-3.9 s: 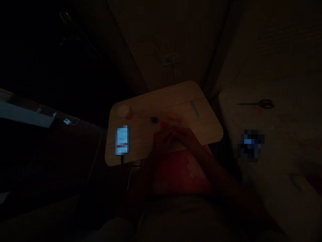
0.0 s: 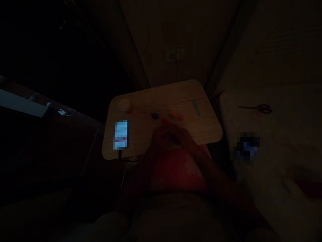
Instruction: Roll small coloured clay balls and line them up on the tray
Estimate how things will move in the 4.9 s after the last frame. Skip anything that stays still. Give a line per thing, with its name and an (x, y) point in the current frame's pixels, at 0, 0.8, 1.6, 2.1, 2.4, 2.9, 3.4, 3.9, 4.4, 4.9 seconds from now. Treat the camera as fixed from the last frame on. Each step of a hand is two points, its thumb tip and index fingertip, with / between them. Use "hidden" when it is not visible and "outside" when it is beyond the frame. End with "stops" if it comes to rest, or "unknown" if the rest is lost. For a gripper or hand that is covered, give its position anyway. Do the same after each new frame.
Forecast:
right hand: (171, 130)/(167, 134) (175, 131)/(173, 136) (174, 132)/(175, 140) (175, 131)/(171, 134) (174, 131)/(169, 132) (173, 131)/(168, 132) (170, 132)/(166, 132) (172, 134)/(168, 135) (172, 131)/(167, 129) (174, 131)/(168, 128)

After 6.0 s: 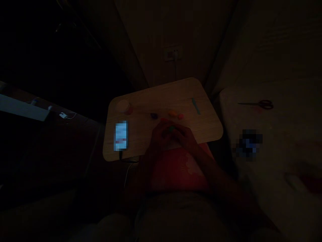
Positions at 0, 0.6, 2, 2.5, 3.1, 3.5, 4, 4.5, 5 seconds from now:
right hand: (171, 130)/(167, 129) (172, 131)/(168, 127) (171, 130)/(168, 132) (174, 127)/(174, 136) (172, 128)/(170, 139) (170, 131)/(167, 132) (169, 132)/(168, 137) (172, 130)/(169, 134) (172, 130)/(166, 134)

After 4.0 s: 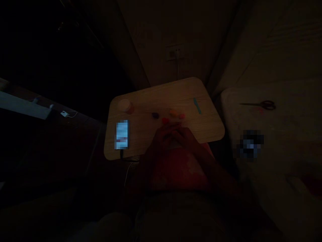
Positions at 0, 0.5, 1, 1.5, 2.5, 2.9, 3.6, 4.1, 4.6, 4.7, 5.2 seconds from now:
green clay piece: hidden (176, 128) (174, 127) hidden hidden hidden (174, 132) (169, 129) (164, 127) stops
left hand: (177, 135)/(182, 126) (179, 137)/(182, 124) (176, 132)/(178, 127) (173, 131)/(175, 129) (179, 136)/(182, 125) (173, 131)/(178, 128) (179, 136)/(178, 126) (174, 131)/(174, 130) (170, 127)/(170, 124) (170, 127)/(170, 123) (167, 126)/(168, 123)
right hand: (170, 132)/(169, 137) (173, 129)/(170, 134) (173, 129)/(167, 133) (173, 128)/(168, 136) (173, 129)/(170, 134) (174, 128)/(172, 139) (176, 126)/(171, 135) (177, 123)/(170, 133) (175, 125)/(173, 134) stops

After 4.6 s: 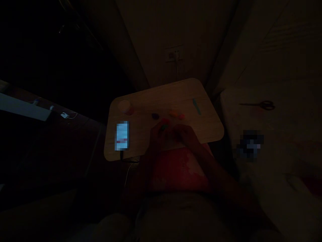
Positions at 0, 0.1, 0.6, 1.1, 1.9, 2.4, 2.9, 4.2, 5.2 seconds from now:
left hand: (169, 128)/(169, 125) (169, 128)/(170, 123) (167, 126)/(168, 123) (171, 128)/(170, 123) (171, 130)/(166, 138) (172, 130)/(165, 138) (172, 129)/(166, 137) (172, 128)/(167, 137) (176, 134)/(179, 125)

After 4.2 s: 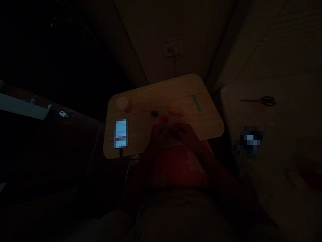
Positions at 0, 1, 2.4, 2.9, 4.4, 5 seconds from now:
green clay piece: (164, 126) hidden (168, 126) (168, 128) hidden (172, 130)
left hand: (171, 125)/(166, 134) (175, 131)/(178, 122) (170, 127)/(173, 123) (171, 128)/(175, 126) (175, 130)/(179, 124) (176, 134)/(177, 128)
right hand: (172, 126)/(174, 135) (171, 127)/(170, 132) (174, 124)/(172, 134) (170, 128)/(168, 131) (169, 127)/(170, 134) (172, 128)/(173, 139)

